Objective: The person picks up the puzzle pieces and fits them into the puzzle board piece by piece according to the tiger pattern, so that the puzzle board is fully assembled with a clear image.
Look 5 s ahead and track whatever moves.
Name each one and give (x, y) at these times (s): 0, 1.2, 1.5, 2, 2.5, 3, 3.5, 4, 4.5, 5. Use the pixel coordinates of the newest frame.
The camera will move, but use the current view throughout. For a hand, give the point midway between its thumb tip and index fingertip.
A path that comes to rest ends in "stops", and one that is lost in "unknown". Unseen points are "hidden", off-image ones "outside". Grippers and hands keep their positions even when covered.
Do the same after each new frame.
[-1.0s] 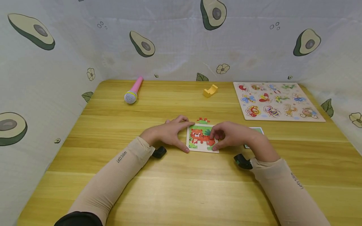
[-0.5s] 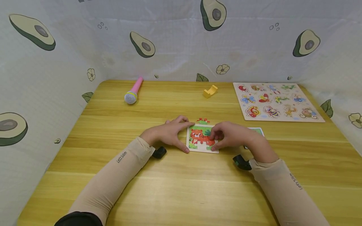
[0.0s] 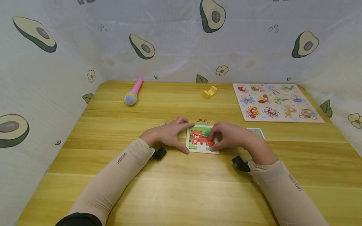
orange and green tiger puzzle piece: (203, 122) (203, 122) (203, 122) (203, 122) (202, 122) (194, 120) (202, 142) (201, 146) stops
left hand: (200, 138) (202, 126) (205, 119) (208, 122) (205, 121) (197, 121) (205, 142) (206, 146) (211, 147) (210, 147)

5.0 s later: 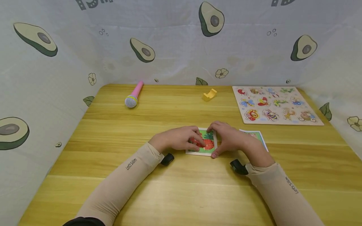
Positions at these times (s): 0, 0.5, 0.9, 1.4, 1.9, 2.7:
left hand: (209, 150) (210, 150) (210, 150) (210, 150) (209, 143) (202, 141)

